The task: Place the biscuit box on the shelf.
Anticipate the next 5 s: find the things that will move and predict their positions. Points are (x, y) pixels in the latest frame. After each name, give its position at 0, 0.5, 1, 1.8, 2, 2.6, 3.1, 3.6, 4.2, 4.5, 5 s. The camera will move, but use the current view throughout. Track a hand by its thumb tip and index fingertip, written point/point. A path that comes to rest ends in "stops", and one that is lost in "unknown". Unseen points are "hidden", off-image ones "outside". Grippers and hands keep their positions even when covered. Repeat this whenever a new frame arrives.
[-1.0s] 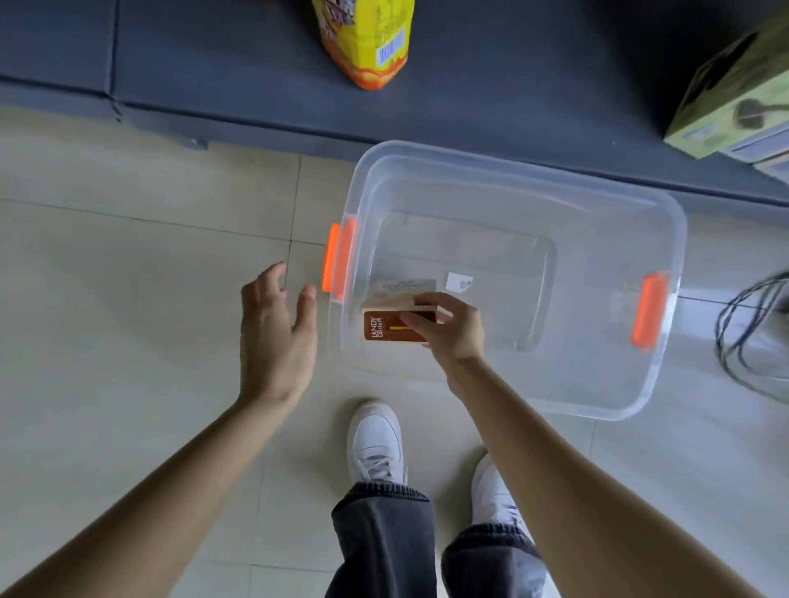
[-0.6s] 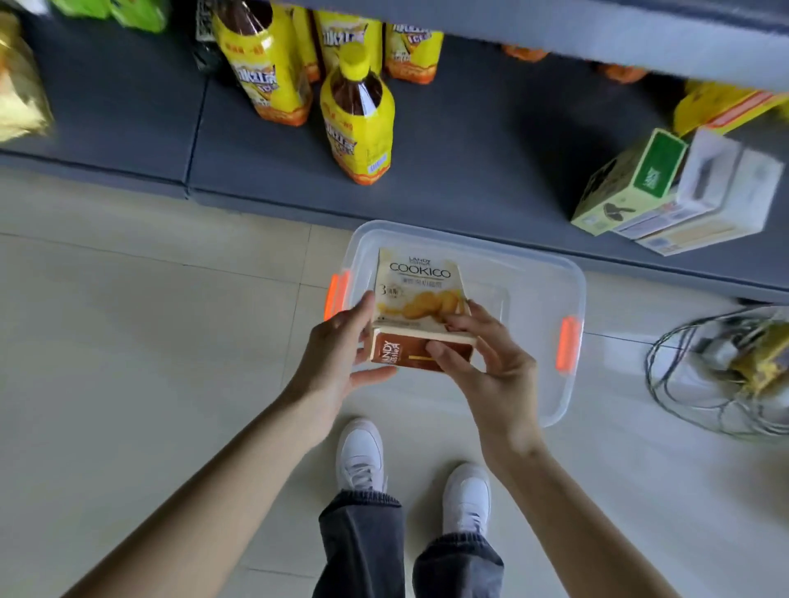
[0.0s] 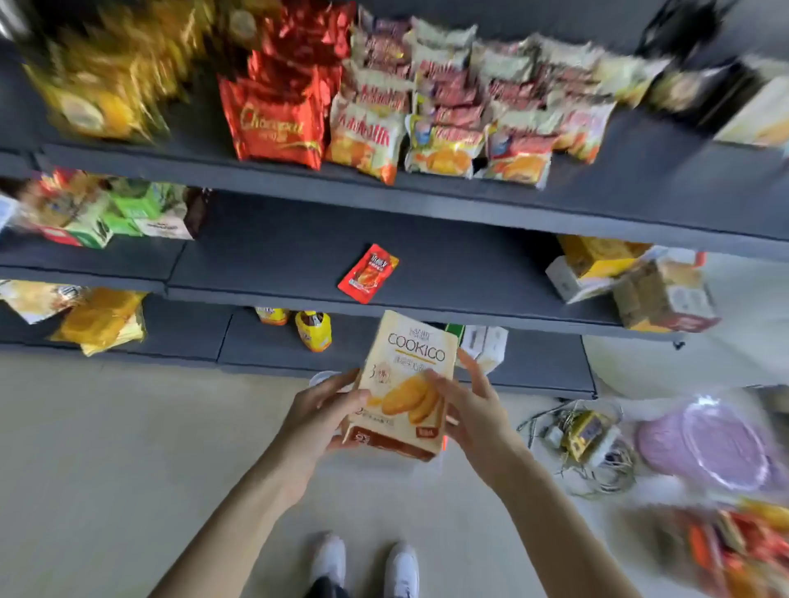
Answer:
cream and orange Cookico biscuit box: (402, 385) outside hidden outside outside outside outside outside outside outside outside
left hand: (368, 397)/(379, 376) (682, 247)/(640, 271) unknown
right hand: (422, 377)/(440, 348) outside unknown

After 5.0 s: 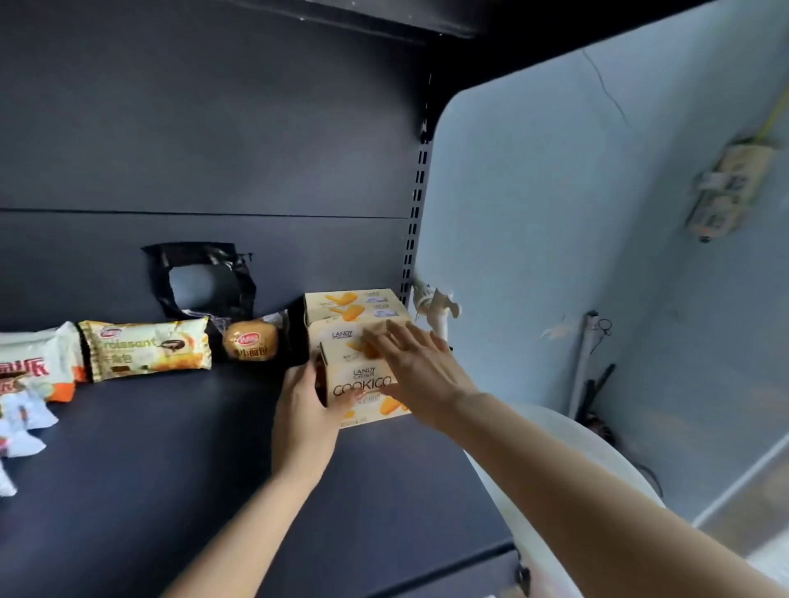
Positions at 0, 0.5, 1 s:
left hand: (361, 388)/(330, 353) (354, 387)/(328, 366) (350, 387)/(333, 375)
right hand: (376, 384)/(364, 319) (371, 369)/(363, 312) (367, 370)/(359, 314)

